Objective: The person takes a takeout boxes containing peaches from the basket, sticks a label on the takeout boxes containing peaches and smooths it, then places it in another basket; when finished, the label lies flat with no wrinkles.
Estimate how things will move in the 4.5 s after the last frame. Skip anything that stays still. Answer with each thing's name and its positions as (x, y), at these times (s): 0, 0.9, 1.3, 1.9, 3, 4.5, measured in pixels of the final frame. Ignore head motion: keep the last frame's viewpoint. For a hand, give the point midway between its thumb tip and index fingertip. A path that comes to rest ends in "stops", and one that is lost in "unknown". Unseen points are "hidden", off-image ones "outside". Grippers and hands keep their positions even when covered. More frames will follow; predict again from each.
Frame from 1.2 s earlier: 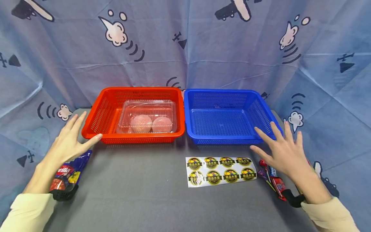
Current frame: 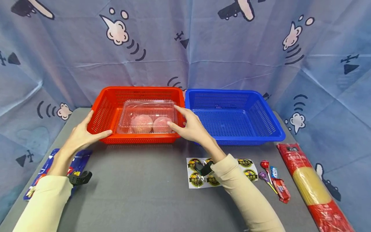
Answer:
clear plastic takeout box of peaches: (148, 117) (145, 117) (145, 117) (141, 116) (142, 114) (148, 147)
right hand: (178, 115) (169, 115) (170, 115) (166, 119) (167, 110) (193, 145)

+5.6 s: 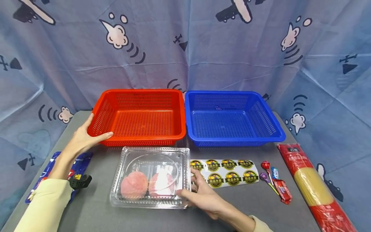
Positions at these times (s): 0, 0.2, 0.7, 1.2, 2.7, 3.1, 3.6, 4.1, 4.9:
left hand: (108, 122) (108, 122) (108, 122) (108, 121) (136, 170) stops
right hand: (187, 179) (186, 179) (184, 176) (189, 176) (205, 183) (204, 183) (204, 183) (203, 180) (202, 179)

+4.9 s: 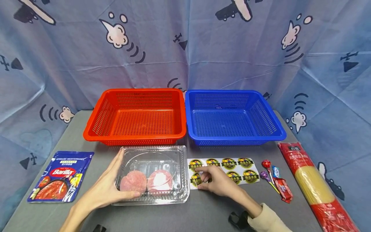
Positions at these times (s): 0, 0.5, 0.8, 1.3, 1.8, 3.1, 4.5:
round yellow and black label sticker: (198, 180) (198, 180) (198, 180) (197, 179) (196, 173) (158, 162) (151, 169)
right hand: (202, 178) (202, 179) (202, 178) (202, 180) (202, 174) (163, 163) (159, 174)

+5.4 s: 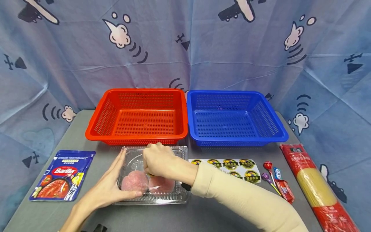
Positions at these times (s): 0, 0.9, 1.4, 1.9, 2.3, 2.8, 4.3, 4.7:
right hand: (155, 171) (155, 172) (158, 172) (161, 172) (163, 169) (168, 174) stops

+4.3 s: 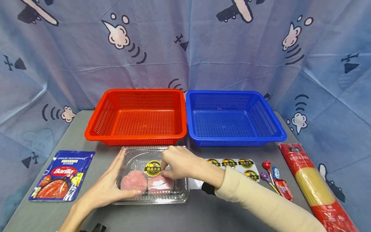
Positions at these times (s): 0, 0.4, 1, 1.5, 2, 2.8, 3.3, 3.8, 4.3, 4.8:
right hand: (169, 174) (168, 172) (163, 169) (171, 176) (168, 177) (183, 174) (221, 149) (271, 129) (278, 130) (279, 130)

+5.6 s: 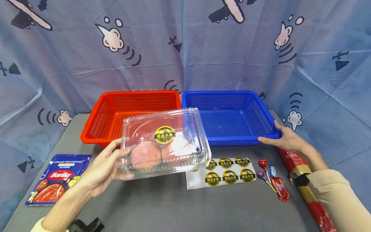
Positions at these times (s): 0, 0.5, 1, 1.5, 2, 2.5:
clear plastic takeout box of peaches: (164, 143) (189, 109) (207, 105) (220, 116) (222, 119) (221, 120)
round yellow and black label sticker: (165, 135) (192, 100) (212, 97) (227, 112) (226, 114) (223, 115)
left hand: (138, 143) (168, 109) (190, 103) (209, 109) (208, 115) (209, 116)

